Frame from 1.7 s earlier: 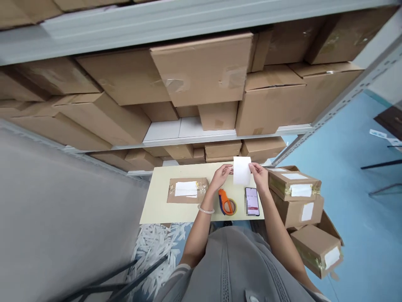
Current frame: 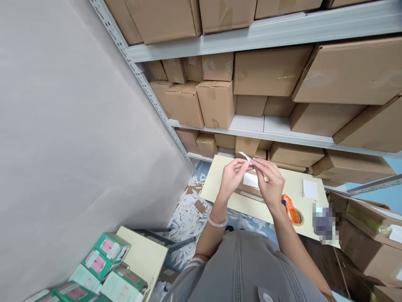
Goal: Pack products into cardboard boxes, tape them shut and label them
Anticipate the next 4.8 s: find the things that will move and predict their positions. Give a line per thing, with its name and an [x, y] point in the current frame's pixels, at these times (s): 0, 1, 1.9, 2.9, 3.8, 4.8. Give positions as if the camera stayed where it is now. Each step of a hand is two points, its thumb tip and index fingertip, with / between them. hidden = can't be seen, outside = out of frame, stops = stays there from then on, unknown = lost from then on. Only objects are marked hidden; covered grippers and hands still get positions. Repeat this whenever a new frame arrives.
white adhesive label: [246, 159] [264, 162] [262, 179] [253, 164] [250, 163] [224, 163]
left hand: [250, 164]/[250, 165] [266, 164]/[263, 166] [257, 168]/[259, 170] [260, 168]/[258, 170] [256, 166]/[255, 169] [212, 167]/[209, 171]
right hand: [257, 169]/[249, 162] [269, 169]/[263, 162] [269, 168]/[265, 169] [265, 173]/[258, 166] [259, 172]/[254, 167] [235, 157]/[234, 160]

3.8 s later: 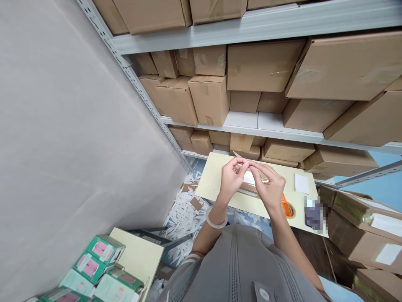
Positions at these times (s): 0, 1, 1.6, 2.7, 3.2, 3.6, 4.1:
white adhesive label: [244, 160] [218, 161] [174, 181] [178, 179] [219, 155] [253, 158] [258, 163]
label backing paper: hidden [211, 162] [154, 202] hidden hidden hidden hidden
left hand: [249, 163]/[249, 166] [206, 165]/[203, 169] [142, 216]/[143, 216] [180, 183]/[176, 174] [217, 161]/[211, 152] [244, 155]/[242, 150] [248, 157]/[244, 157]
right hand: [253, 169]/[248, 164] [228, 155]/[228, 158] [179, 167]/[183, 170] [180, 172]/[183, 173] [226, 158]/[223, 157] [269, 160]/[271, 157] [270, 163]/[271, 164]

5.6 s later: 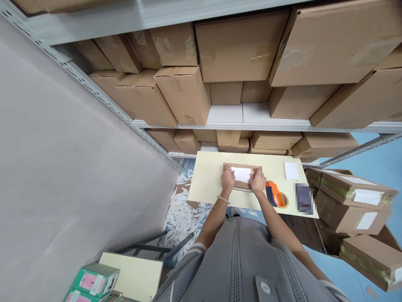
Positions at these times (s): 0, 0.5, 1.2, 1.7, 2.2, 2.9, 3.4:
left hand: [232, 172]/[231, 168] [233, 173]/[233, 168] [240, 183]/[244, 172] [235, 180]/[235, 170] [235, 180]/[235, 170] [234, 182]/[234, 172] [225, 180]/[221, 175]
right hand: [253, 175]/[253, 171] [252, 175]/[253, 171] [241, 182]/[241, 172] [245, 181]/[249, 171] [245, 181]/[249, 172] [246, 185]/[248, 176] [261, 186]/[262, 180]

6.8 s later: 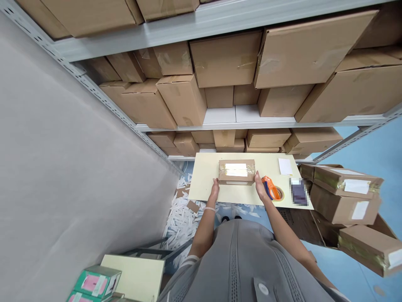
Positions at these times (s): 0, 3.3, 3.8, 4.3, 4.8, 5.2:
white adhesive label: [236, 169] hidden [318, 184] outside outside [386, 219]
small taped cardboard box: [237, 172] [244, 180] [310, 203] outside outside [388, 233]
right hand: [257, 175]/[255, 170] [266, 183]/[257, 177] [364, 234]/[341, 208] outside outside outside

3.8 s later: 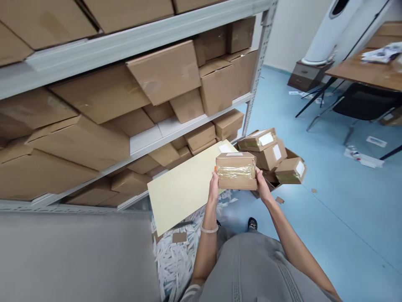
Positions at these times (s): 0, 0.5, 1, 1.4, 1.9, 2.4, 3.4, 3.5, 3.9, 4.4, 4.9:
white adhesive label: [234, 154] [293, 154] [301, 146] [284, 150] [282, 150] [282, 150] hidden hidden hidden hidden hidden
small taped cardboard box: [236, 170] [292, 169] [296, 155] [289, 157] [287, 158] [287, 158] hidden hidden hidden hidden hidden
right hand: [261, 172]/[250, 163] [332, 174]/[312, 169] [324, 156]/[313, 162] [297, 153]/[298, 155] [321, 160]/[317, 162] [309, 177]/[306, 179] [213, 284]/[209, 278] outside outside outside outside

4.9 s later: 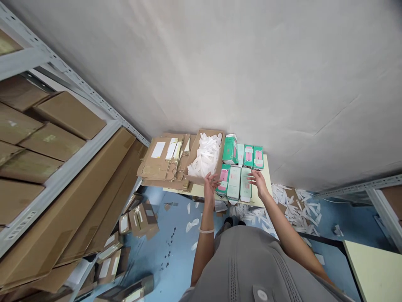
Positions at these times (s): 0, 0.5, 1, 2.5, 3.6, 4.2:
green product box: [231, 149] [230, 149] [229, 149] [391, 285] outside outside
left hand: [204, 176]/[211, 172] [193, 181]/[200, 178] [193, 183]/[200, 179] outside outside outside

